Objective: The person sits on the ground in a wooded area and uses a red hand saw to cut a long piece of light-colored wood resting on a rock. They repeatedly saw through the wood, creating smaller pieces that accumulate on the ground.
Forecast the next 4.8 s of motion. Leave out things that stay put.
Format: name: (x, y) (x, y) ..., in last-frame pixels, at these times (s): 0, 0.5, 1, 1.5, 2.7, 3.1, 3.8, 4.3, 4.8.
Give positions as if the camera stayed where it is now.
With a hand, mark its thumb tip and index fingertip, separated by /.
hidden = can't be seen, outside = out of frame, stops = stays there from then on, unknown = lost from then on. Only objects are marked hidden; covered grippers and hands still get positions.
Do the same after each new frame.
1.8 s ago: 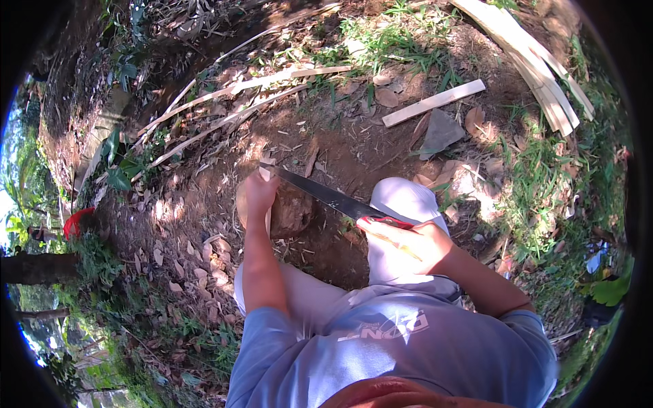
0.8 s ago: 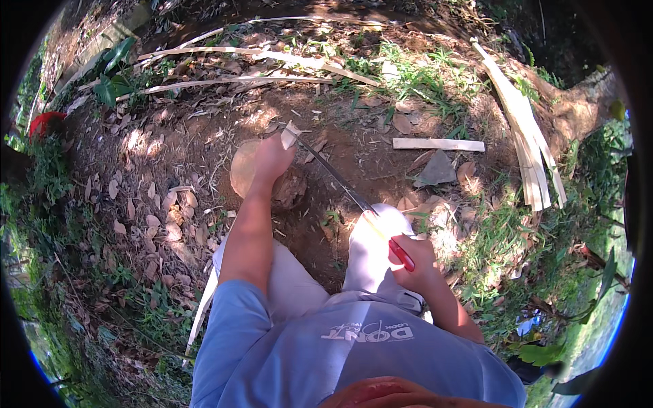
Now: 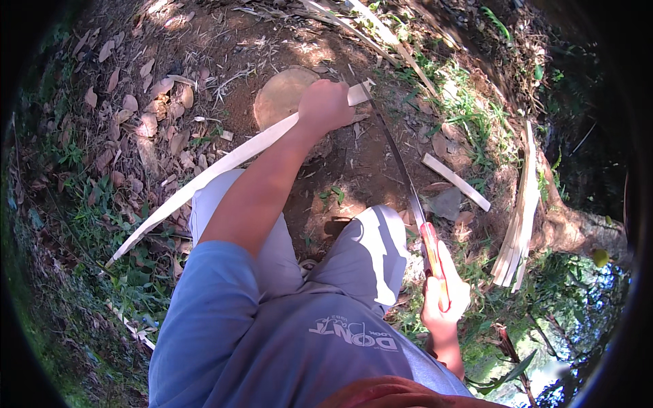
red-handled hand saw: (408, 184) (383, 126) (351, 61) (368, 100) (384, 127) (386, 112) (379, 128) (387, 133) (386, 164)
long light-colored wood strip: (235, 158) (236, 163) (234, 162) (231, 161) (232, 163) (232, 157) (344, 90) (219, 161) (213, 165)
right hand: (425, 281)/(439, 249) (403, 183)/(411, 155) (368, 101)/(373, 79) (386, 159)/(394, 134) (398, 182)/(405, 155) (403, 162)/(407, 134) (378, 173)/(388, 144) (383, 195)/(393, 163) (389, 234)/(392, 216)

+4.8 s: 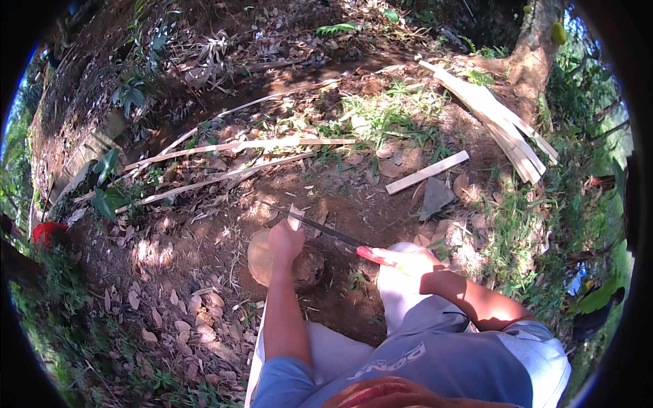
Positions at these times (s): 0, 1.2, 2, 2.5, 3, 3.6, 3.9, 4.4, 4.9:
red-handled hand saw: (345, 239) (268, 209) (254, 199) (333, 228) (327, 217) (305, 209) (303, 218) (340, 228) (370, 229)
long light-colored wood strip: (262, 326) (264, 318) (264, 335) (269, 320) stops
right hand: (393, 273)/(383, 261) (291, 220)/(283, 206) (279, 209)/(272, 193) (379, 244)/(368, 223) (379, 248)/(369, 223) (350, 237)/(343, 212) (338, 234)/(328, 217) (385, 248)/(371, 230) (418, 256)/(409, 235)

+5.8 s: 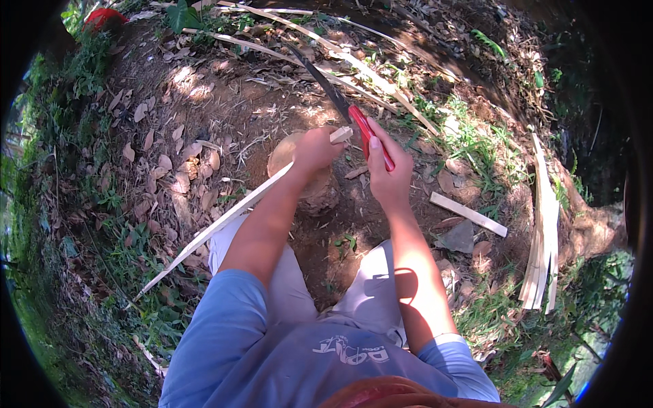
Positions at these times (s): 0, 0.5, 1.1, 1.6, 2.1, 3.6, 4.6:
red-handled hand saw: (345, 107) (334, 109) (332, 109) (332, 109) (333, 107) (398, 198) (397, 206)
long light-colored wood strip: (243, 204) (242, 207) (237, 211) (238, 208) (238, 208) (224, 221) (243, 207)
left hand: (346, 144)/(339, 133) (343, 147)/(332, 145) (342, 147)/(334, 147) (343, 147)/(333, 147) (347, 147)/(330, 146) (345, 148)/(336, 146) (341, 146)/(331, 145)
right hand: (373, 142)/(371, 127) (362, 136)/(360, 121) (355, 140)/(358, 120) (350, 140)/(355, 120) (352, 144)/(355, 123) (434, 255)/(437, 228) (423, 258)/(425, 233)

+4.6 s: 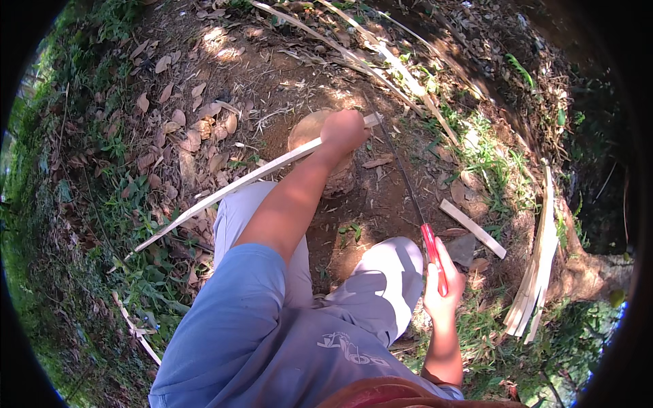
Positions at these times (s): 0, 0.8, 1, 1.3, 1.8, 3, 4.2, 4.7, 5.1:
red-handled hand saw: (414, 201) (411, 197) (414, 202) (375, 98) (412, 210) (389, 141) (369, 96) (425, 132) (416, 226)
long light-colored wood strip: (253, 175) (250, 176) (250, 175) (250, 172) (256, 172) (258, 175) (273, 167) (278, 167) (268, 169)
left hand: (364, 132)/(354, 130) (364, 132)/(355, 128) (365, 133)/(356, 129) (365, 132)/(356, 128) (365, 134)/(354, 131) (370, 148)/(363, 138) (363, 144)/(357, 139) (373, 148)/(357, 139) (373, 144)/(358, 136)
right hand: (430, 258)/(437, 234) (424, 249)/(431, 227) (430, 257)/(437, 232) (390, 140)/(395, 118) (424, 265)/(431, 241) (399, 187)/(407, 164) (374, 126)/(382, 107) (432, 199)/(447, 174) (417, 291)/(427, 267)

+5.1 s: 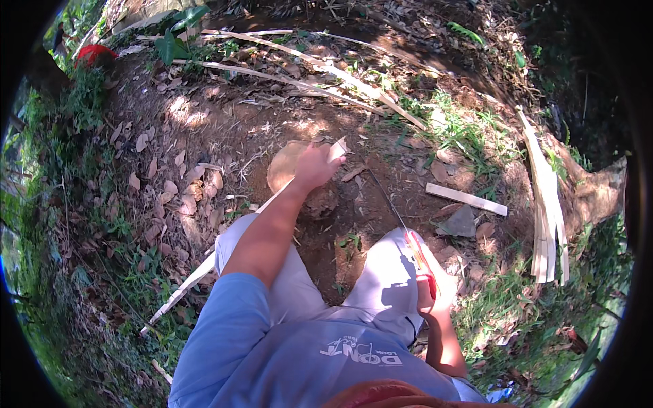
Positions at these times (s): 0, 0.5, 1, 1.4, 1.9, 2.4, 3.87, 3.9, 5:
red-handled hand saw: (398, 216) (394, 218) (401, 221) (398, 223) (409, 236) (405, 235) (386, 222) (388, 221) (333, 132)
long light-colored wood strip: (259, 210) (260, 210) (259, 211) (257, 213) (265, 215) (216, 260) stops
left hand: (342, 158)/(328, 157) (341, 158)/(327, 152) (341, 158)/(326, 153) (341, 159)/(326, 154) (343, 166)/(333, 157) (350, 165)/(337, 170) (337, 163)/(326, 161) stops
right hand: (418, 273)/(421, 249) (417, 281)/(418, 257) (422, 281)/(427, 257) (421, 280)/(425, 258) (433, 293)/(439, 272) (428, 293)/(434, 272) (409, 266)/(410, 244) (408, 263)/(408, 240) (349, 161)/(350, 140)

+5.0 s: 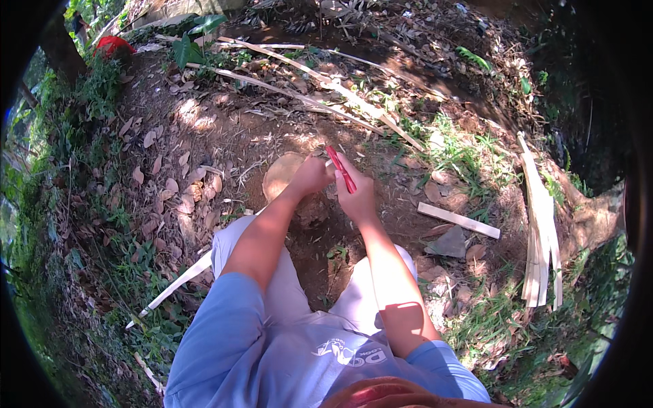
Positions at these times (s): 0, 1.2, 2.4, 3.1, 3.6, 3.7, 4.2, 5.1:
red-handled hand saw: (328, 146) (327, 145) (380, 240) (324, 143) (322, 140) (334, 152) (376, 236) (325, 137)
long light-colored wood strip: (206, 261) (208, 263) (262, 215) stops
right hand: (341, 174)/(343, 155) (338, 172)/(340, 154) (398, 292)/(398, 275) (336, 157)/(339, 145) (333, 166)/(336, 147) (342, 181)/(345, 161) (394, 285)/(394, 271) (336, 163)/(339, 148)

